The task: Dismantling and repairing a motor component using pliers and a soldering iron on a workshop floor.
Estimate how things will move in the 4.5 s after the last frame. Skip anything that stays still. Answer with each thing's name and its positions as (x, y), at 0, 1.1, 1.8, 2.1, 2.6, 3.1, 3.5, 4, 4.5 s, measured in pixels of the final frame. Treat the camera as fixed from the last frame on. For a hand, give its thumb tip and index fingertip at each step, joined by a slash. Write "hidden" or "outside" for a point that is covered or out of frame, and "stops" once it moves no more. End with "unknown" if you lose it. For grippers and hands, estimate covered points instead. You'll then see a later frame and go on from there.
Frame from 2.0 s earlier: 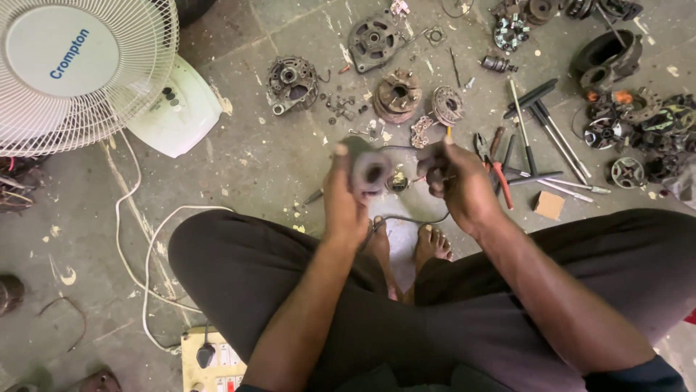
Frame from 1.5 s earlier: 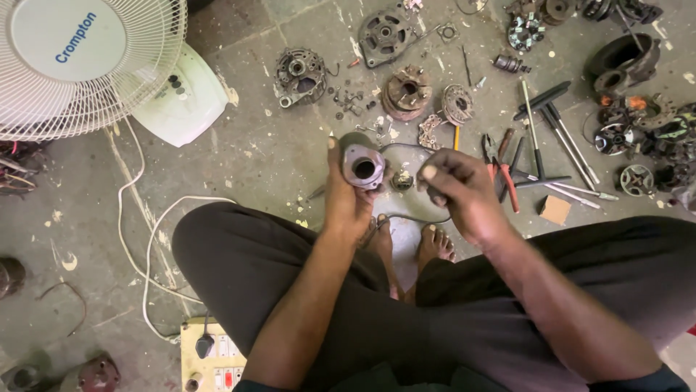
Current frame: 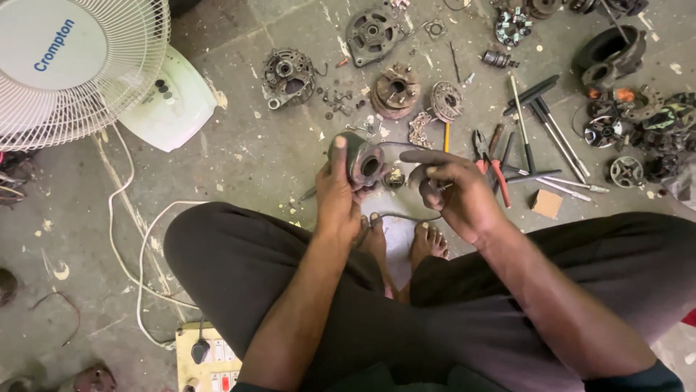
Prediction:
cylindrical starter solenoid: (358, 161) (333, 156) (337, 156) (337, 156) (337, 157) (309, 129) (300, 131) (304, 127) hidden
small copper contact plate: hidden hidden (419, 162) (421, 164) (427, 165) (430, 154) (427, 151) (424, 149) hidden
left hand: (338, 141)/(362, 144) (343, 145)/(326, 139) (346, 146)/(328, 139) (348, 145)/(327, 140) (349, 146)/(330, 140) (335, 127)/(304, 116) (312, 132)/(292, 119) (316, 126)/(294, 111) (343, 108)/(335, 80)
right hand: (433, 176)/(408, 159) (405, 182)/(403, 156) (438, 161)/(417, 145) (440, 159)/(422, 149) (437, 153)/(424, 159) (441, 141)/(431, 145) (448, 143)/(438, 145) (441, 145)/(426, 141) (407, 150)/(404, 148)

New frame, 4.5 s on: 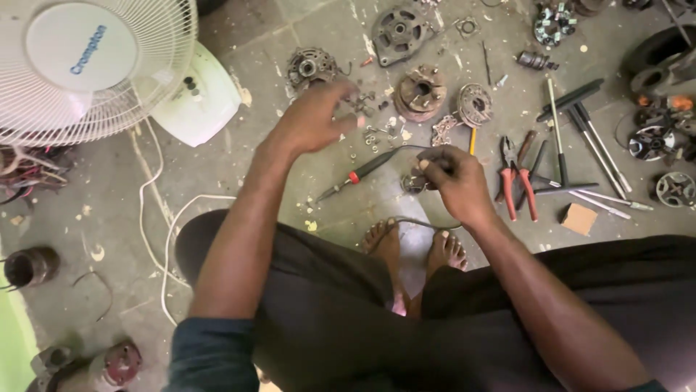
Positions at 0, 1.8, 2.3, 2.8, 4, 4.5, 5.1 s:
round alternator stator housing: (419, 95) (419, 95) (419, 95) (419, 95) (419, 95) (407, 106) (415, 90)
yellow extension socket board: hidden (205, 334) (222, 347) (230, 352) hidden hidden hidden
left hand: (358, 116)/(352, 85) (191, 322)/(177, 316) (208, 325)/(203, 329) (217, 333)/(203, 332) (408, 121)/(389, 75) (426, 125)/(399, 61) (420, 87)/(411, 57)

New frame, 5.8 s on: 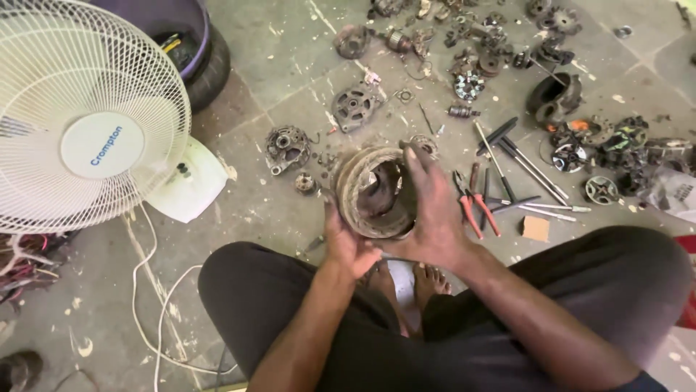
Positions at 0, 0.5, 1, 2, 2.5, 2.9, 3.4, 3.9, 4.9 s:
round alternator stator housing: (376, 193) (386, 194) (388, 203) (388, 213) (384, 216) (350, 196) (283, 186) (289, 190) (291, 188)
soldering iron with red collar: (315, 243) (315, 243) hidden hidden hidden hidden hidden hidden (470, 148)
left hand: (324, 196)/(375, 181) (337, 200)/(361, 187) (373, 221)/(346, 141) (406, 254)/(347, 169) (407, 260)/(349, 173) (385, 230)/(320, 169) (325, 210)/(227, 164) (312, 202)/(223, 168) (317, 211)/(232, 186)
right hand: (374, 243)/(415, 147) (379, 237)/(420, 146) (387, 249)/(418, 148) (388, 259)/(419, 155) (393, 259)/(415, 159) (463, 154)/(454, 141) (362, 215)/(360, 221) (357, 219)/(360, 223) (512, 138)/(497, 143)

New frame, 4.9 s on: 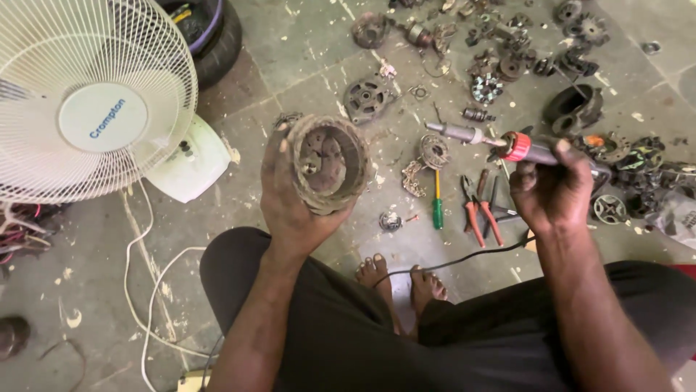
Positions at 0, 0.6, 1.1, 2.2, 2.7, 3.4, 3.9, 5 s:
round alternator stator housing: (324, 164) (337, 165) (360, 171) (369, 176) (373, 179) (371, 180) (363, 177) (371, 182)
soldering iron with red collar: (524, 148) (522, 194) (443, 223) (444, 223) (449, 216) (450, 211) (438, 216) (441, 212)
left hand: (355, 190)/(284, 145) (362, 193)/(318, 156) (383, 203)/(341, 159) (389, 208)/(345, 166) (388, 217)/(351, 171) (390, 215)/(343, 164) (386, 207)/(331, 157) (388, 212)/(345, 156)
right hand: (563, 146)/(545, 150) (546, 197)/(543, 173) (433, 231)/(441, 201) (432, 230)/(437, 202) (439, 218)/(446, 196) (438, 214)/(447, 192) (431, 226)/(427, 200) (430, 215)/(431, 190)

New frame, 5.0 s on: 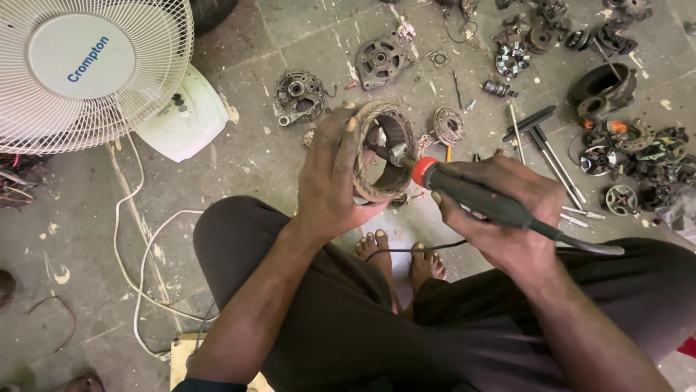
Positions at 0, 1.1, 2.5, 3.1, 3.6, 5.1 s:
round alternator stator housing: (380, 152) (395, 159) stops
soldering iron with red collar: (457, 189) (473, 188) (474, 195) (475, 192) (476, 192) (468, 191)
left hand: (395, 187)/(355, 122) (404, 195)/(370, 126) (400, 198)/(369, 127) (402, 200)/(366, 125) (401, 202)/(364, 124) (403, 199)/(368, 127)
right hand: (443, 192)/(448, 164) (454, 193)/(465, 170) (459, 196)/(466, 174) (462, 194)/(471, 172) (463, 196)/(471, 173) (454, 196)/(460, 171)

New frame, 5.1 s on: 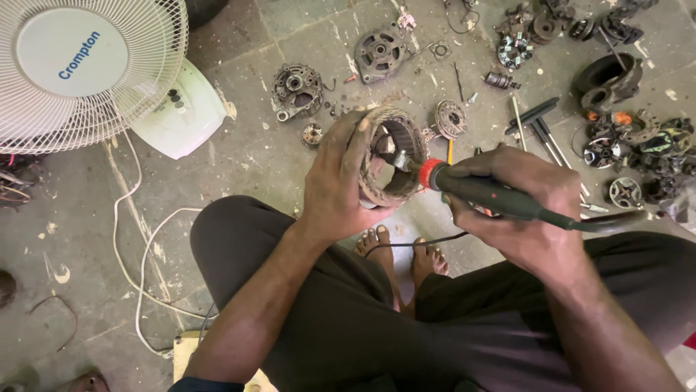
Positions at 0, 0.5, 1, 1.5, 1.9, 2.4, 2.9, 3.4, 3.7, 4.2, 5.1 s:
round alternator stator housing: (388, 157) (391, 171) (372, 175) (378, 188) (380, 195) (367, 196) (380, 196) (396, 196) (382, 188) (381, 193) (385, 193)
soldering iron with red collar: (468, 187) (441, 168) (408, 160) (413, 152) (412, 176) (416, 172) (417, 181) (444, 184) (431, 186) (415, 183) (419, 180)
left hand: (402, 195)/(365, 122) (404, 202)/(378, 133) (392, 197)/(355, 152) (391, 207)/(352, 163) (386, 213)/(362, 168) (376, 221)/(345, 177) (382, 223)/(361, 172) (398, 214)/(389, 169) (387, 209)/(370, 167) (381, 218)/(364, 171) (385, 218)/(367, 169)
right hand: (454, 192)/(460, 167) (438, 183)/(435, 161) (396, 175)/(402, 166) (406, 165)/(408, 152) (407, 190)/(407, 178) (411, 186)/(408, 171) (414, 192)/(412, 176) (437, 192)/(438, 181) (425, 192)/(425, 183) (408, 191)/(407, 180) (413, 189)/(414, 179)

